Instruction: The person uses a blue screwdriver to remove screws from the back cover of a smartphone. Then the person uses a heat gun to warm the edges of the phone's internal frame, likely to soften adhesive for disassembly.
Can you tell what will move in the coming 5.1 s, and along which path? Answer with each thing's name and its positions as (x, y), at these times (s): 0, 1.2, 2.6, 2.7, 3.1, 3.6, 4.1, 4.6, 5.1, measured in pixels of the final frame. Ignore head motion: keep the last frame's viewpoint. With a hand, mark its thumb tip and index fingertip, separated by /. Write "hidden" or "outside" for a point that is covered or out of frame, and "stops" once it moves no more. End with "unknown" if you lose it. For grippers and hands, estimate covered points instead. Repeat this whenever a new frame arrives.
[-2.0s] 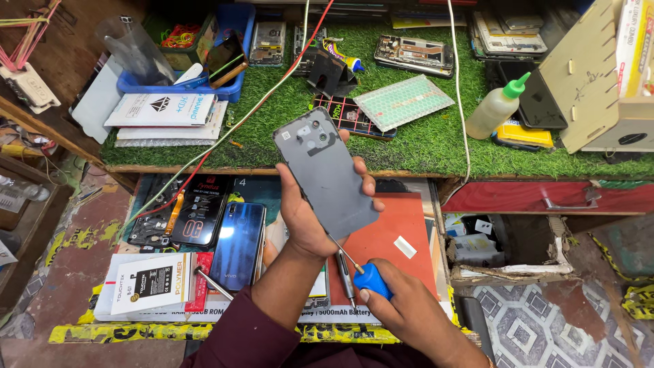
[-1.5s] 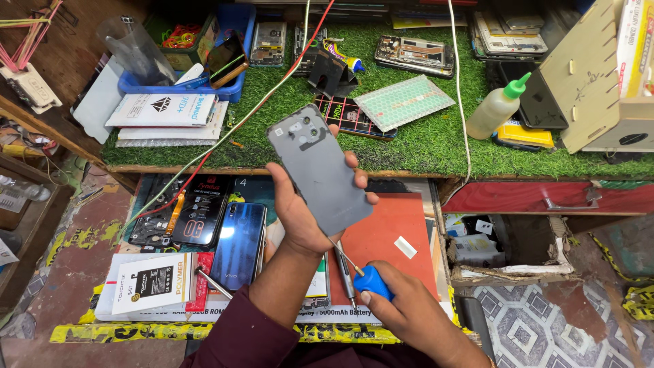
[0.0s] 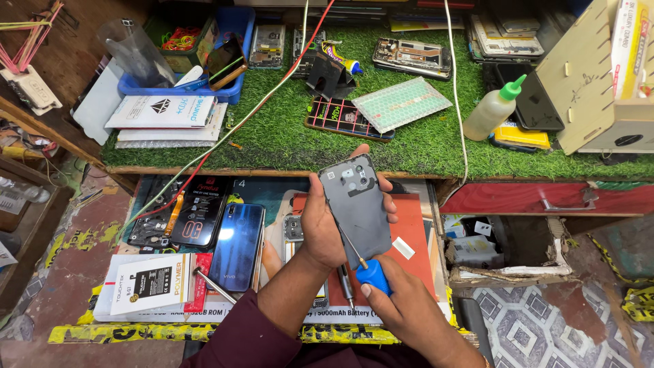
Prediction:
gray phone back cover: (356, 210) (350, 208) (335, 200) (334, 199) (336, 200) (335, 198) (335, 199) (343, 207) (380, 228)
left hand: (307, 172)/(365, 146) (299, 167)/(357, 140) (280, 160)/(333, 129) (278, 160)/(332, 129) (281, 158)/(334, 130) (268, 163)/(328, 128) (274, 163)/(323, 127) (292, 164)/(344, 137) (336, 187)/(398, 184)
right hand: (366, 286)/(366, 264) (366, 289)/(367, 271) (360, 296)/(363, 280) (359, 297)/(363, 282) (360, 295)/(364, 276) (363, 295)/(362, 279) (358, 296)/(359, 281) (369, 297)/(363, 275) (379, 275)/(374, 265)

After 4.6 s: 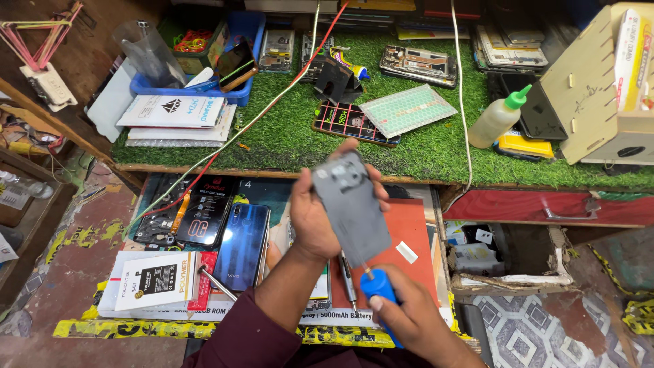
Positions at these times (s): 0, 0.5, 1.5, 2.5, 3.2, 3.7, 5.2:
gray phone back cover: (352, 209) (387, 231) (390, 237) (391, 237) (390, 239) (390, 240) (387, 231)
blue electric screwdriver tool: (378, 290) (388, 276) (391, 277) (390, 276) (390, 275) (392, 276) (386, 277)
left hand: (303, 165)/(355, 141) (345, 189)/(406, 188) (353, 197)/(409, 200) (355, 197)/(409, 203) (357, 201)/(411, 204) (355, 196)/(416, 206) (345, 201)/(404, 196)
right hand: (373, 299)/(367, 278) (384, 278)/(379, 268) (387, 277)/(381, 267) (387, 278)/(381, 268) (387, 277)/(382, 267) (390, 279)/(386, 266) (382, 280)/(378, 269)

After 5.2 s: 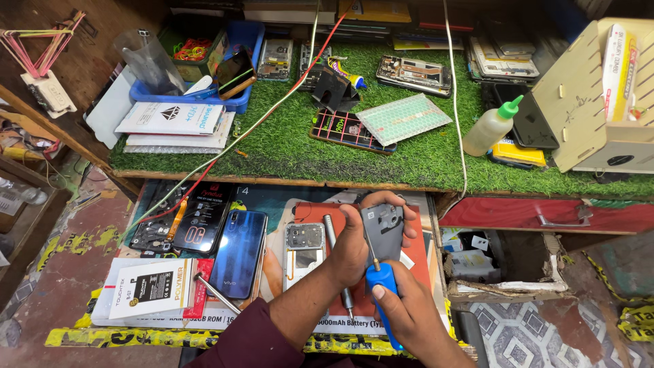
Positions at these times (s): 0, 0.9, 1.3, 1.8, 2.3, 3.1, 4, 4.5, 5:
left hand: (342, 207)/(400, 203) (341, 204)/(398, 205) (333, 200)/(397, 206) (330, 199)/(397, 205) (342, 203)/(403, 212) (343, 204)/(408, 212) (338, 187)/(389, 196) (346, 190)/(390, 198) (344, 186)/(386, 196)

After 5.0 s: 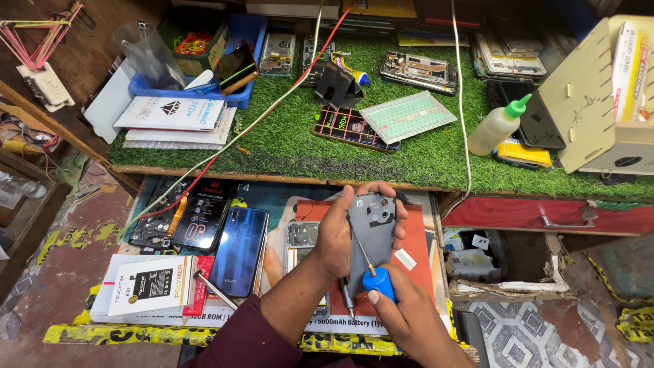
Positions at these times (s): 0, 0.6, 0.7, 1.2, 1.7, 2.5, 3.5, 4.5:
gray phone back cover: (372, 238) (371, 238) (369, 237) (366, 235) (359, 233) (363, 232) (367, 234) (375, 241)
blue electric screwdriver tool: (378, 287) (377, 287) (377, 287) (376, 289) (374, 290) (373, 290) (374, 290) (396, 279)
left hand: (345, 184)/(388, 195) (342, 183)/(385, 193) (342, 183)/(384, 193) (338, 181)/(380, 190) (328, 175)/(372, 181) (325, 178)/(370, 180) (331, 181)/(377, 186) (339, 186)/(387, 189)
right hand: (374, 293)/(374, 277) (373, 291)/(375, 275) (373, 293)/(374, 276) (371, 295)/(371, 280) (369, 297)/(368, 282) (369, 296)/(366, 281) (370, 297)/(366, 278) (389, 281)/(389, 267)

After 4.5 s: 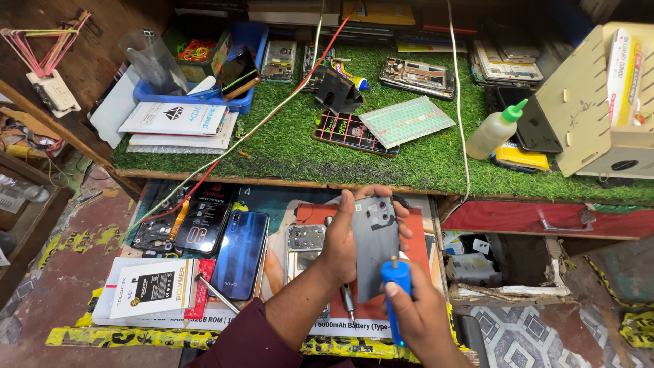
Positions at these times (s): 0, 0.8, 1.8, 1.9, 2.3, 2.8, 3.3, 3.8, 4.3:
gray phone back cover: (376, 243) (394, 238) (414, 263) (414, 263) (414, 263) (414, 263) (367, 301) (385, 217) (360, 184)
blue electric screwdriver tool: (396, 282) (399, 279) (417, 287) (420, 288) (420, 290) (440, 293) (405, 327) (444, 242) (398, 268)
left hand: (340, 188)/(388, 192) (391, 217)/(391, 197) (366, 241)/(375, 234) (358, 241)/(365, 236) (353, 243)/(359, 232) (329, 204)/(332, 198) (376, 260)/(383, 304) (344, 208)/(390, 225) (331, 179)/(380, 186)
right hand: (390, 284)/(390, 269) (391, 286)/(400, 260) (408, 300)/(415, 264) (411, 305)/(420, 266) (413, 311)/(425, 266) (432, 316)/(438, 273) (421, 350)/(397, 311) (437, 255)/(443, 217) (398, 263)/(386, 252)

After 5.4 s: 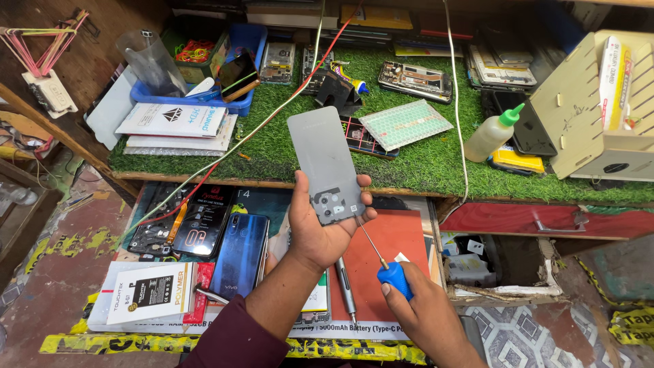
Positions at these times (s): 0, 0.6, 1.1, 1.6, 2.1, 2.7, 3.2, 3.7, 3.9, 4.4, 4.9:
gray phone back cover: (326, 166) (330, 168) (345, 175) (348, 180) (353, 185) (361, 193) (371, 207) (380, 209) (378, 207) (379, 208) (373, 204)
left hand: (296, 171)/(348, 164) (299, 168)/(347, 168) (313, 167)/(360, 174) (317, 168)/(362, 181) (321, 171)/(365, 184) (332, 176)/(374, 192) (345, 189)/(385, 210) (354, 193)/(395, 215) (352, 192)/(392, 214) (351, 189)/(393, 215) (345, 188)/(386, 209)
right hand: (387, 286)/(394, 272) (386, 288)/(395, 271) (386, 293)/(395, 269) (388, 295)/(398, 268) (386, 300)/(396, 269) (385, 300)/(395, 269) (394, 302)/(402, 269) (399, 301)/(402, 267) stops

